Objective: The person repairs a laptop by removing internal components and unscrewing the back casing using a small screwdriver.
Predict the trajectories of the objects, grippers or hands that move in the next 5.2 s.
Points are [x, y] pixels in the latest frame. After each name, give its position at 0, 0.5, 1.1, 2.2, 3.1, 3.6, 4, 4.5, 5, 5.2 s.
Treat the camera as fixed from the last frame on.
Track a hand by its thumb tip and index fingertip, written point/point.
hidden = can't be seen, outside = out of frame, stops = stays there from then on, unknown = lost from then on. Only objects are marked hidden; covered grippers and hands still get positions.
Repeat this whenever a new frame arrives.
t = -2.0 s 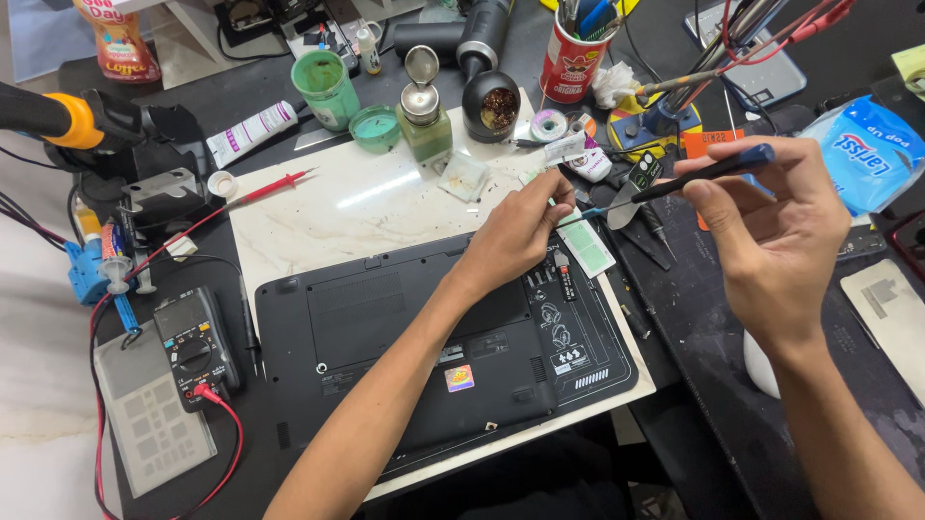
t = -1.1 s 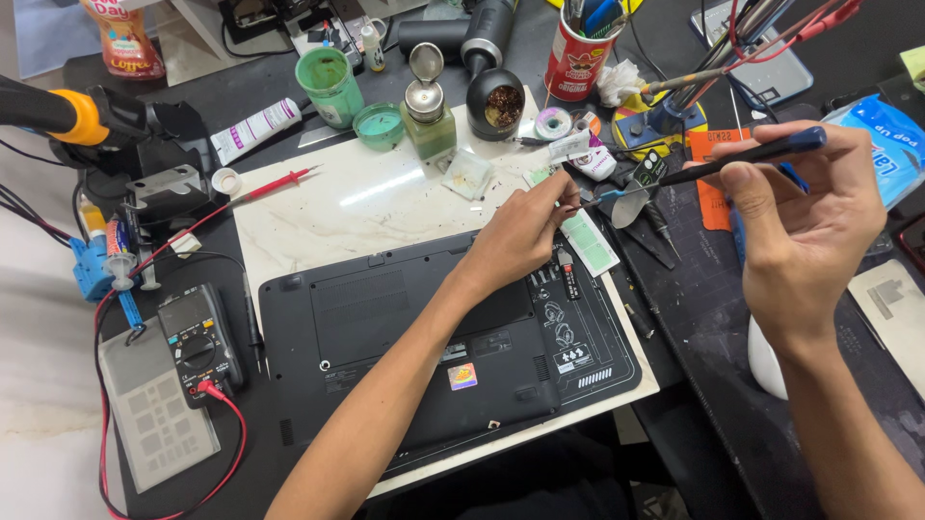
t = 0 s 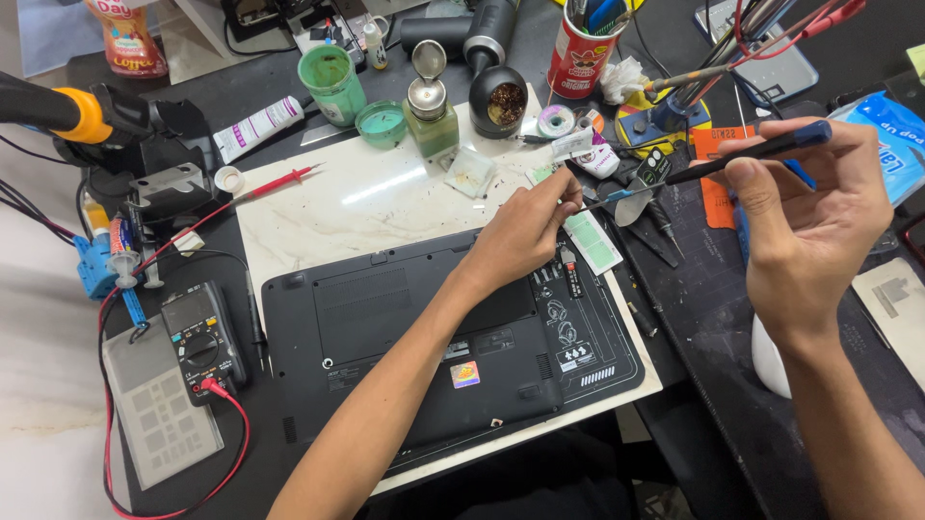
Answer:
black screwdriver with blue cap: [705, 169] [709, 168] [713, 166] [711, 171] [712, 169] [709, 172] [677, 193] [557, 200] [543, 193] [542, 197]
left hand: [572, 205]/[571, 196] [573, 205]/[570, 198] [574, 206]/[571, 198] [575, 205]/[571, 197] [576, 208]/[574, 198] [525, 217]/[562, 173] [462, 260]/[495, 233] [469, 263]/[485, 255] stops
right hand: [738, 156]/[769, 141] [741, 154]/[778, 146] [745, 156]/[782, 148] [739, 166]/[777, 158] [740, 161]/[785, 154] [753, 158]/[795, 155] [719, 187]/[804, 144] [569, 202]/[611, 150] [541, 198]/[586, 154] [543, 184]/[581, 151]

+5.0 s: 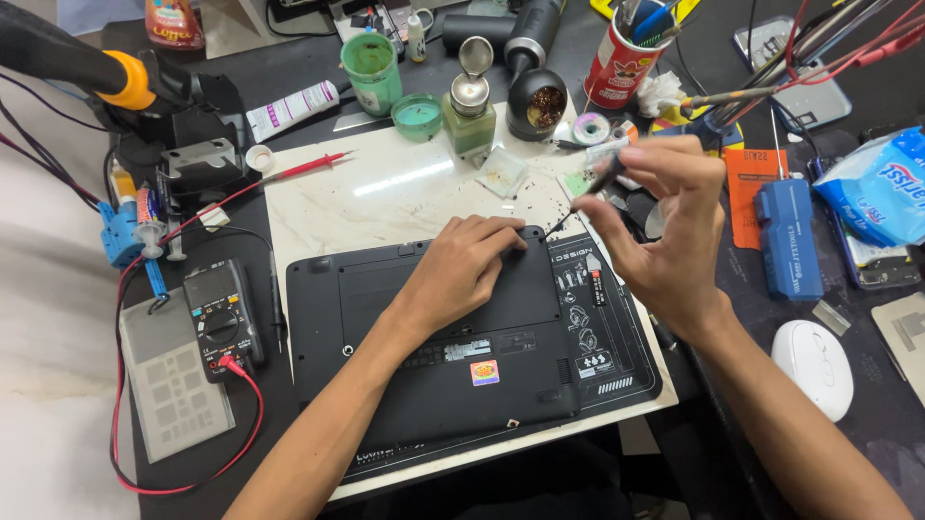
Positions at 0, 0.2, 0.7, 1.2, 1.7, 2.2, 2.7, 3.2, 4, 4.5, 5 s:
black screwdriver with blue cap: [588, 192] [588, 196] [577, 192] [576, 208] [568, 207] [566, 205] [566, 205] [569, 212] [696, 158] [666, 166] [669, 169]
right hand: [584, 197]/[639, 155] [589, 183]/[634, 152] [587, 191]/[621, 165] [574, 203]/[616, 177] [563, 213]/[599, 180] [572, 205]/[599, 172] [567, 212]/[596, 175] [558, 218]/[581, 164] [685, 157]/[695, 136] [666, 163]/[668, 147] [678, 162]/[686, 150]

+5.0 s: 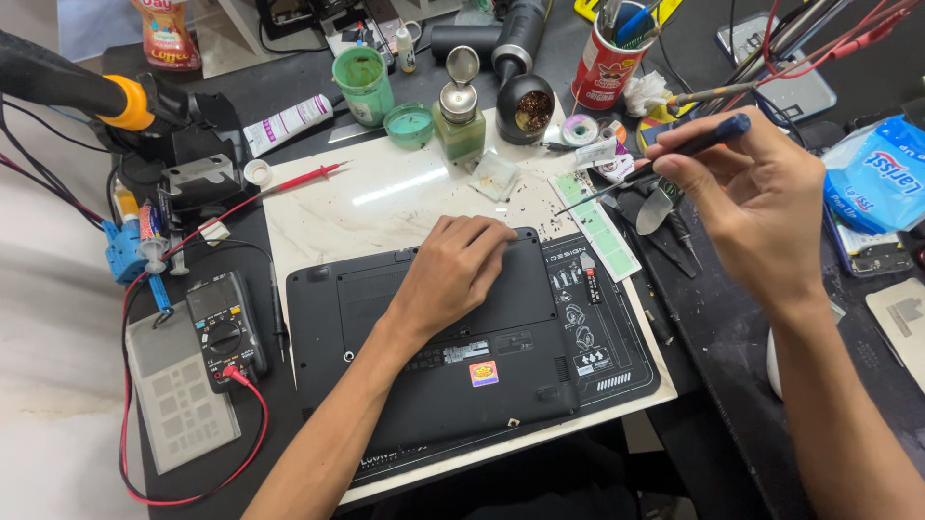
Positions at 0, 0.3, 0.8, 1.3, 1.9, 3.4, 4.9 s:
black screwdriver with blue cap: [653, 168] [632, 188] [635, 186] [641, 184] [645, 180] [640, 183] [580, 208]
left hand: [499, 253]/[508, 240] [517, 260]/[511, 241] [506, 247]/[500, 243] [507, 245]/[502, 236] [510, 247]/[499, 240] [510, 249]/[501, 248] [339, 184]/[367, 206]
right hand: [662, 160]/[668, 148] [642, 181]/[642, 161] [648, 176]/[652, 161] [653, 176]/[657, 164] [660, 165]/[668, 152] [652, 167]/[658, 165] [607, 191]/[622, 147]

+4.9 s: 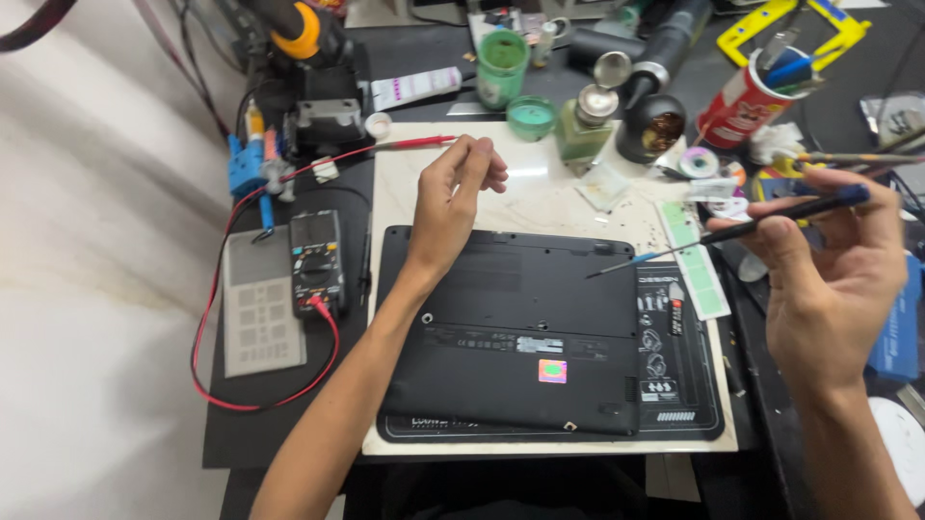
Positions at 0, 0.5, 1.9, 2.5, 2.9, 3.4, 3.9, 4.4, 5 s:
black screwdriver with blue cap: [733, 231] [635, 214] [443, 169] [440, 179] [425, 189] [413, 179] [436, 180] [426, 182] [428, 188]
left hand: [490, 146]/[501, 175] [406, 218]/[421, 196] [412, 230]/[423, 201] [413, 231]/[424, 204] [413, 232]/[424, 205] [420, 234]/[425, 206] [421, 236]/[429, 209] [423, 238]/[430, 214] [424, 240]/[431, 220]
right hand: [772, 222]/[806, 182] [660, 199]/[739, 178] [450, 164]/[469, 118] [431, 182]/[460, 132] [415, 180]/[446, 140] [417, 174]/[424, 138] [431, 178]/[462, 136] [441, 183]/[450, 155] [425, 189]/[445, 150]

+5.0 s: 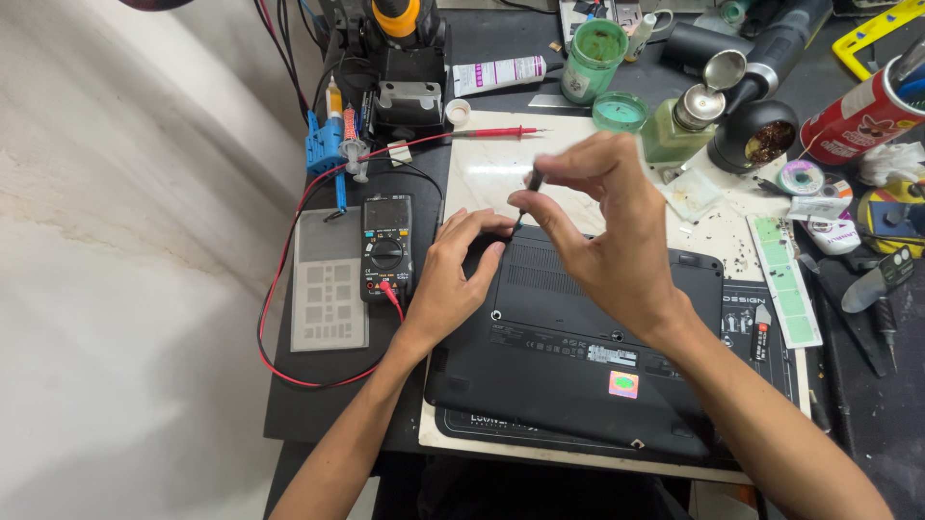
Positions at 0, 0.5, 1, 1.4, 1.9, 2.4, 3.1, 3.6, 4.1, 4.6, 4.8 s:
black screwdriver with blue cap: [528, 195] [524, 196] [522, 200] [504, 194] [506, 201] [499, 195] [494, 195] [520, 214] outside outside outside
left hand: [498, 245]/[507, 225] [501, 246]/[506, 226] [502, 246]/[506, 224] [501, 245]/[500, 226] [502, 246]/[501, 228] [501, 246]/[500, 227] [500, 248]/[501, 219] [499, 254]/[504, 225] [587, 306]/[596, 254] [710, 313]/[717, 274] [765, 288]/[771, 259]
right hand: [522, 196]/[554, 158] [520, 199]/[551, 160] [523, 202]/[546, 172] [503, 210]/[517, 176] [499, 210]/[524, 185] [502, 207]/[506, 173] [485, 220]/[513, 191] [515, 240]/[508, 193] outside outside outside

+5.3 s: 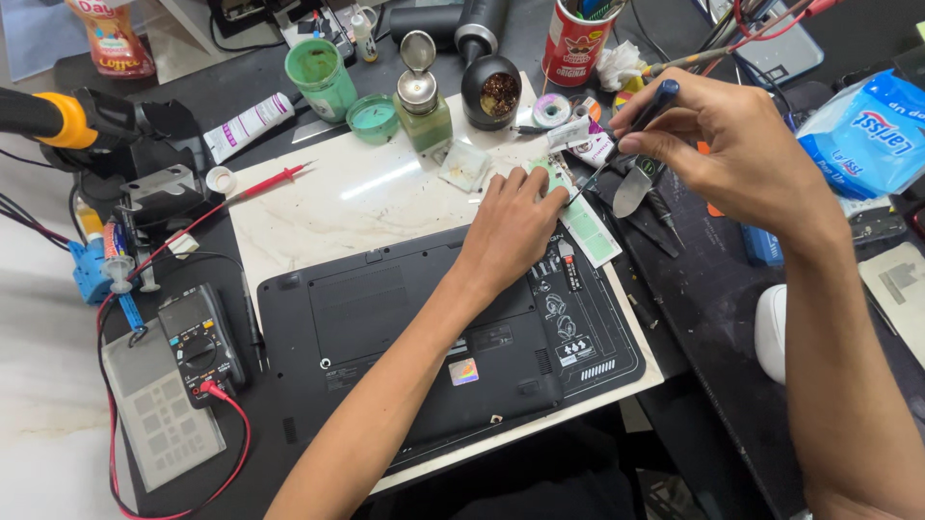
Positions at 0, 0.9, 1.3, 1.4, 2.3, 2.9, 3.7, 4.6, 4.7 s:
black screwdriver with blue cap: [627, 139] [644, 134] [626, 143] [627, 143] [632, 144] [667, 138] [698, 145] [588, 174] [552, 201]
black laptop: [409, 350] [409, 350] [409, 350] [409, 350] [410, 336] [398, 342] [390, 352] [361, 351] [356, 353]
left hand: [552, 214]/[559, 196] [553, 198]/[547, 191] [551, 198]/[546, 191] [551, 198]/[546, 190] [427, 230]/[425, 211] [427, 210]/[422, 194] [406, 209]/[395, 187] [302, 199]/[302, 199] [294, 204]/[294, 204]
right hand: [624, 146]/[620, 123] [644, 140]/[656, 106] [628, 146]/[641, 115] [628, 151]/[643, 117] [630, 150]/[647, 121] [681, 164]/[678, 149] [701, 145]/[683, 163] [574, 189]/[584, 190] [522, 216]/[535, 202]

